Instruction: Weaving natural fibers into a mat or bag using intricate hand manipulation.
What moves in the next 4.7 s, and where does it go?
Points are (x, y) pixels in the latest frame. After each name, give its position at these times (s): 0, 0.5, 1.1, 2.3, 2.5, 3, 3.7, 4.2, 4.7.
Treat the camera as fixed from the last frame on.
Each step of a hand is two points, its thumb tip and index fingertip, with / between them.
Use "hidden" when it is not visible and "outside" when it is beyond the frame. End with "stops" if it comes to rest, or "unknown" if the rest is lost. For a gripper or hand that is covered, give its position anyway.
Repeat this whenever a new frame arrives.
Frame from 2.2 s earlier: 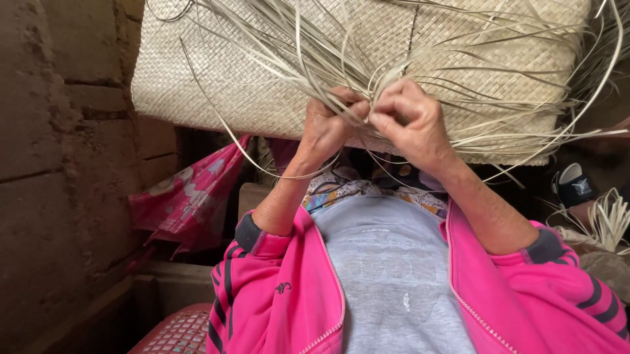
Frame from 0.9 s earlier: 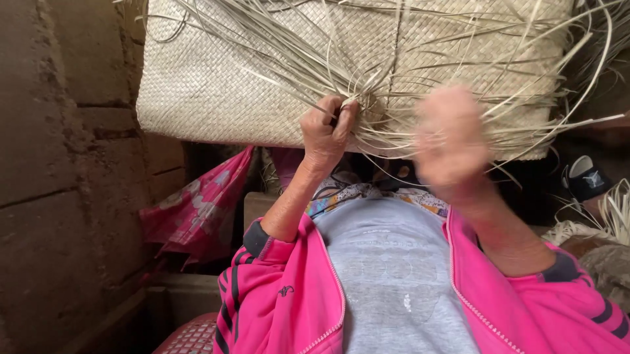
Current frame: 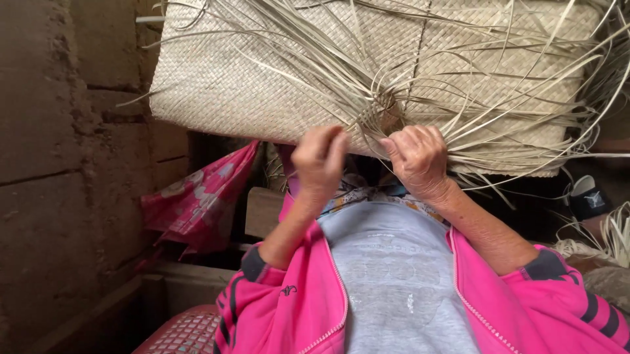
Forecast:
small woven piece with long loose fibers: (380, 110) (386, 107) (374, 112) (385, 107) (387, 105) (383, 110) (374, 120) (363, 121) (364, 112)
left hand: (331, 124)/(329, 123) (368, 105)/(355, 117) (369, 107)/(360, 111) (343, 116)/(334, 109) (359, 109)/(353, 115) (358, 117)/(355, 123) (355, 120)/(350, 131) (356, 118)/(357, 121) (362, 120)/(363, 117)
right hand: (381, 140)/(394, 146) (383, 141)/(397, 146) (372, 108)/(364, 96) (360, 158)/(359, 127) (359, 157)/(365, 121) (357, 162)/(362, 128) (388, 138)/(390, 90) (355, 114)/(358, 112) (356, 114)/(366, 112)

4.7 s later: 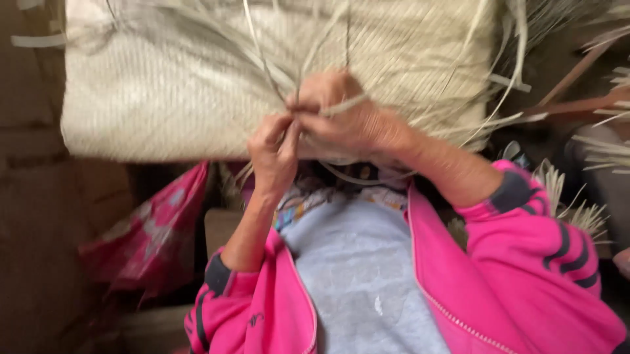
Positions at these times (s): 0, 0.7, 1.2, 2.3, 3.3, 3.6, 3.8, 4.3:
left hand: (299, 124)/(300, 121) (297, 115)/(298, 116) (300, 117)/(302, 117) (300, 123)/(302, 124) (303, 124)/(301, 130) (303, 116)/(302, 123) (304, 115)/(305, 121) (311, 117)/(310, 118)
right hand: (292, 119)/(302, 116) (291, 122)/(303, 119) (301, 119)/(299, 119) (288, 112)/(291, 104) (285, 129)/(294, 115) (300, 111)/(294, 105) (301, 119)/(302, 116) (303, 118)/(301, 113)

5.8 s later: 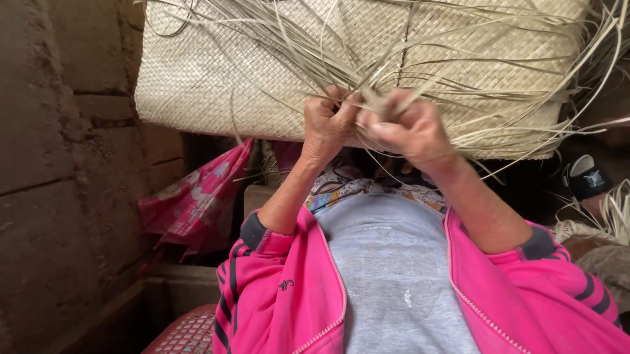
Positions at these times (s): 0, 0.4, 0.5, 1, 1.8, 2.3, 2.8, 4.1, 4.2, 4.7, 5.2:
small woven piece with long loose fibers: (366, 104) (371, 106) (370, 103) (369, 110) (351, 142) (357, 98) (350, 84) (361, 91) stops
left hand: (354, 99)/(355, 105) (354, 97)/(351, 98) (351, 99)/(350, 102) (290, 47)/(299, 55) (325, 93)/(337, 106) outside (342, 95)/(329, 92) (312, 97)/(318, 96) (312, 96)/(320, 96) (315, 94)/(323, 96) (317, 94)/(326, 95)
right hand: (370, 125)/(373, 120) (550, 87)/outside (541, 92)/outside (370, 138)/(374, 137) (348, 162)/(365, 168) (360, 121)/(363, 135) (352, 111)/(354, 119) outside outside outside outside

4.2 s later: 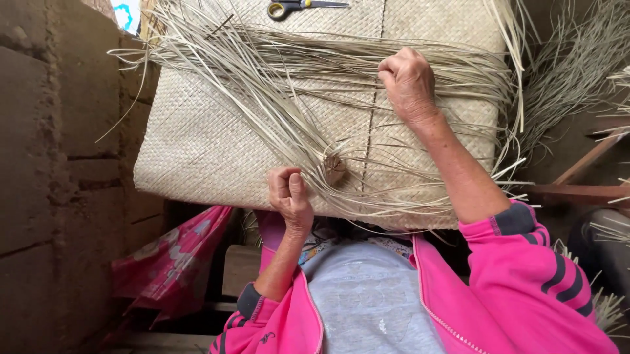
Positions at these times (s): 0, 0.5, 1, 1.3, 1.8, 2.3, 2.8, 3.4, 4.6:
single dried fiber strip: hidden hidden (369, 83) (393, 75) (352, 210) (391, 201) (357, 214) (376, 223) (319, 195)
left hand: (293, 174)/(299, 172) (296, 173)/(302, 172) (297, 173)/(304, 172) (296, 173)/(304, 174) (352, 218)/(358, 189) (190, 231)/(194, 172) (352, 217)/(356, 208) (230, 143)/(231, 143) (207, 211)/(200, 220)
right hand: (384, 68)/(382, 72) (367, 74)/(370, 79) (368, 80)/(370, 87) (384, 82)/(384, 82) (357, 216)/(346, 210) (393, 193)/(389, 194) (363, 214)/(357, 217) (382, 226)/(380, 230) (401, 185)/(397, 184)

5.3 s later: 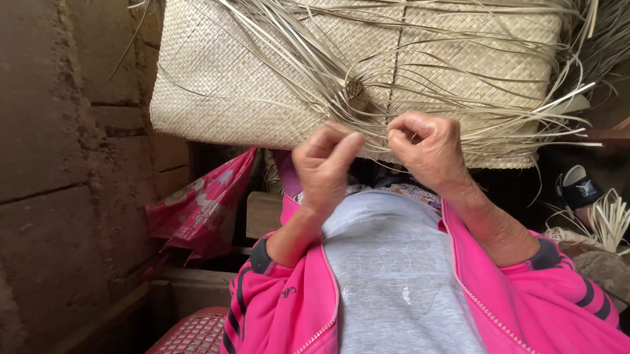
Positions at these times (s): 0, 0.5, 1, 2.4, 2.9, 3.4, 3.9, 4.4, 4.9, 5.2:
single dried fiber strip: (379, 136) (342, 118) (383, 149) (427, 151) (379, 155) (387, 135) (379, 152) (376, 148) (378, 153) (378, 154)
left hand: (364, 135)/(358, 147) (211, 119)/(211, 130) (381, 151)/(376, 159) (301, 121)/(306, 122) (378, 153)/(372, 156) (305, 115)/(307, 120) (372, 153)/(361, 162) (346, 136)/(340, 142) (355, 152)/(347, 151) (377, 158)/(365, 159)
right hand: (390, 134)/(384, 134) (439, 126)/(432, 123) (392, 136)/(381, 135) (576, 118)/(571, 91) (384, 152)/(384, 155) (462, 160)/(466, 167) (398, 152)/(386, 140) (401, 156)/(404, 164) (416, 142)/(412, 133) (380, 156)/(377, 153)

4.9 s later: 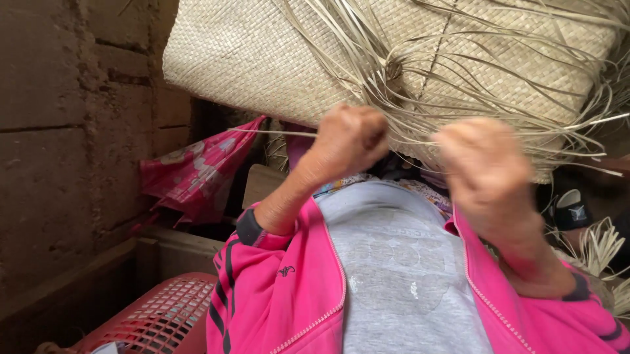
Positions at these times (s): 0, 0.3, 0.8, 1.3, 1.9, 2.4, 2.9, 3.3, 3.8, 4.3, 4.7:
single dried fiber strip: (411, 141) (408, 142) (388, 131) (390, 103) (427, 143) (401, 113) (397, 120) (389, 121) (381, 98) (384, 91) (391, 92)
left hand: (382, 136)/(375, 134) (407, 146)/(393, 145) (320, 85)/(322, 93) (284, 69)/(276, 63) (355, 159)/(362, 154) (392, 163)/(372, 152) (397, 115)/(397, 118) (377, 75)/(374, 76) outside (317, 33)/(313, 38) (388, 93)/(386, 91)
right hand: (460, 135)/(456, 124) (409, 145)/(407, 141) (446, 169)/(446, 174) (463, 162)/(463, 161) (534, 108)/(534, 104) (471, 102)/(473, 105) (403, 141)/(399, 144) (407, 143)/(402, 147) (460, 178)/(452, 173) (430, 98)/(436, 91) (413, 82)/(420, 79)

